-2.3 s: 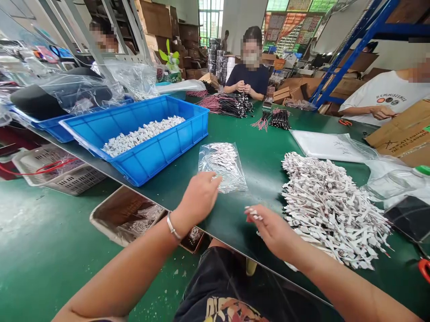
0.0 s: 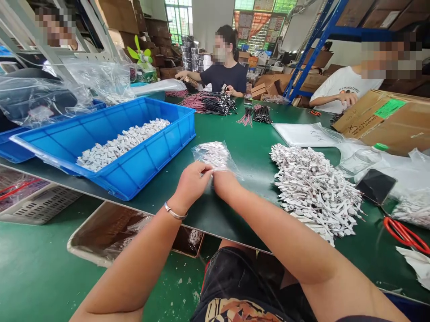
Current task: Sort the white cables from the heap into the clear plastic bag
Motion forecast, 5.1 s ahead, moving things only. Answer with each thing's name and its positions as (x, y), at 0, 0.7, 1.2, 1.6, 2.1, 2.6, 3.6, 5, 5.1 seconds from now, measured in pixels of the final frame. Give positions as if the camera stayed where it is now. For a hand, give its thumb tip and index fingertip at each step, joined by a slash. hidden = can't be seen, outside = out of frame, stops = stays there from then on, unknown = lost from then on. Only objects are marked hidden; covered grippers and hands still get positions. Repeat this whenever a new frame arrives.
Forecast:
small bunch of white cables: hidden hidden hidden (287, 183) (274, 178) (266, 179) (252, 183) (265, 189) (265, 188)
left hand: (210, 172)/(213, 172) (285, 190)/(286, 189) (292, 184)/(291, 184) (283, 186)/(283, 184) (270, 182)/(269, 187) (273, 181)/(272, 186) (258, 185)/(258, 188) (270, 190)/(277, 189) (270, 189)/(276, 186)
right hand: (210, 180)/(211, 177) (324, 227)/(313, 224) (296, 192)/(297, 174) (290, 191)/(295, 173) (290, 192)/(294, 174) (282, 187)/(280, 189) (273, 188)/(268, 190) (268, 189)/(263, 188) (269, 189)/(263, 187)

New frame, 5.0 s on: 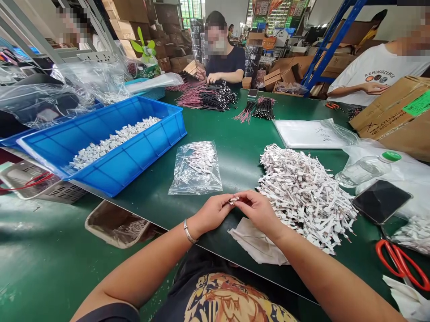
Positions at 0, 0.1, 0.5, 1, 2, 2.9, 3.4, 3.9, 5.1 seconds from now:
small bunch of white cables: (233, 200) (233, 200) (232, 200) (233, 199) (243, 202) (245, 204) (251, 214) (244, 207) (246, 208)
left hand: (237, 203)/(245, 202) (236, 202)/(245, 199) (236, 202)/(244, 197) (239, 191)/(239, 189) (246, 194)/(246, 192) (246, 196)/(248, 194) (251, 205)/(256, 203) (244, 199)/(248, 196) (248, 200)/(253, 198)
right hand: (237, 201)/(233, 199) (237, 201)/(233, 198) (236, 200)/(231, 196) (246, 204)/(243, 211) (247, 212)/(249, 213) (253, 207)/(258, 203) (260, 207)/(266, 187) (256, 208)/(256, 214) (250, 212)/(245, 211)

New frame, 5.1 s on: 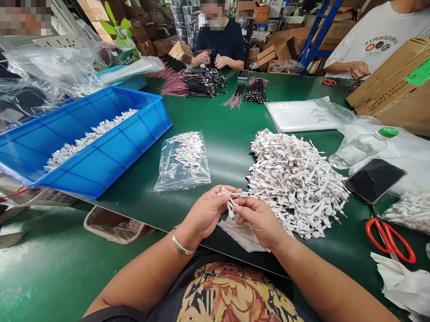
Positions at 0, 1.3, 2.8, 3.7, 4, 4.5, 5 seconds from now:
left hand: (231, 193)/(237, 191) (225, 193)/(230, 188) (232, 203)/(239, 191) (220, 196)/(222, 185) (226, 202)/(229, 191) (230, 203)/(228, 193) (237, 207)/(233, 191)
right hand: (234, 206)/(230, 205) (231, 214)/(232, 220) (247, 197)/(226, 223) (231, 215)/(223, 221) (229, 215)/(221, 219) (229, 214)/(223, 222) (229, 217)/(223, 228)

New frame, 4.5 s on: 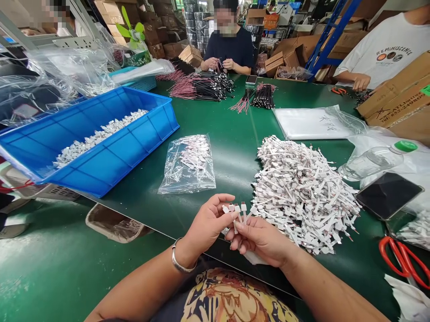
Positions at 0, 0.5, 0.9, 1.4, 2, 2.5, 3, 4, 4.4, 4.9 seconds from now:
small bunch of white cables: (236, 216) (237, 213) (238, 214) (239, 212) (220, 233) (170, 211) (201, 183) hidden hidden hidden
white wiping cloth: (253, 257) (253, 257) (253, 257) (253, 257) (253, 257) (253, 257) (253, 257) (253, 257) (246, 243) (241, 235)
left hand: (237, 212)/(235, 200) (245, 216)/(240, 198) (251, 217)/(257, 224) (252, 216)/(253, 231) (214, 251)/(231, 242) (173, 216)/(186, 210) (193, 190)/(200, 190) (193, 194)/(198, 183) (207, 176)/(200, 165) (219, 195)/(218, 185)
right hand: (235, 223)/(229, 231) (236, 226)/(229, 237) (233, 230)/(228, 241) (234, 226)/(232, 241) (218, 242)/(218, 266) (194, 229)/(197, 226) (205, 179)/(208, 183) (189, 220)/(196, 194) (185, 225)/(195, 191) (242, 244)/(244, 234)

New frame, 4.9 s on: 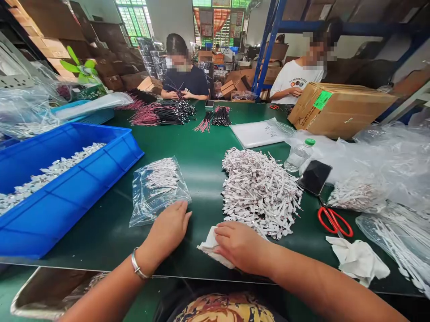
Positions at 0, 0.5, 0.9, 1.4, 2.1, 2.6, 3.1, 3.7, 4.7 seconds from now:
small bunch of white cables: hidden hidden (232, 184) (222, 189) (218, 216) (206, 218) (208, 221) (210, 193) (214, 202)
white wiping cloth: (218, 247) (231, 248) stops
left hand: (191, 213)/(190, 203) (234, 189)/(237, 177) (225, 188)/(227, 189) (212, 193)/(215, 194) (224, 225)/(225, 230) (213, 223)/(219, 218) (213, 222)/(222, 216) (214, 184)/(215, 182) (214, 191)/(217, 190)
right hand: (215, 253)/(217, 244) (241, 203)/(241, 186) (233, 209)/(238, 187) (233, 210)/(238, 188) (214, 217)/(207, 207) (205, 223)/(199, 210) (211, 224)/(204, 209) (231, 203)/(229, 193) (224, 204)/(224, 213)

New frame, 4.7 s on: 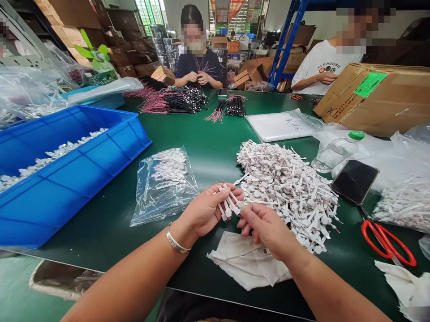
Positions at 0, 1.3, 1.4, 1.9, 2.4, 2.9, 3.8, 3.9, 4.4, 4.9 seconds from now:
left hand: (231, 190)/(234, 188) (232, 193)/(238, 191) (233, 193)/(239, 191) (230, 191)/(236, 188) (232, 192)/(235, 187) (231, 193)/(235, 188) (235, 195)/(239, 192) stops
right hand: (243, 207)/(241, 218) (233, 219)/(233, 229) (233, 220)/(235, 226) (233, 217)/(233, 226) (227, 227)/(230, 238) (246, 204)/(244, 219) (246, 204)/(247, 216) (246, 204)/(247, 216) (249, 202)/(247, 212) (233, 216)/(232, 229)

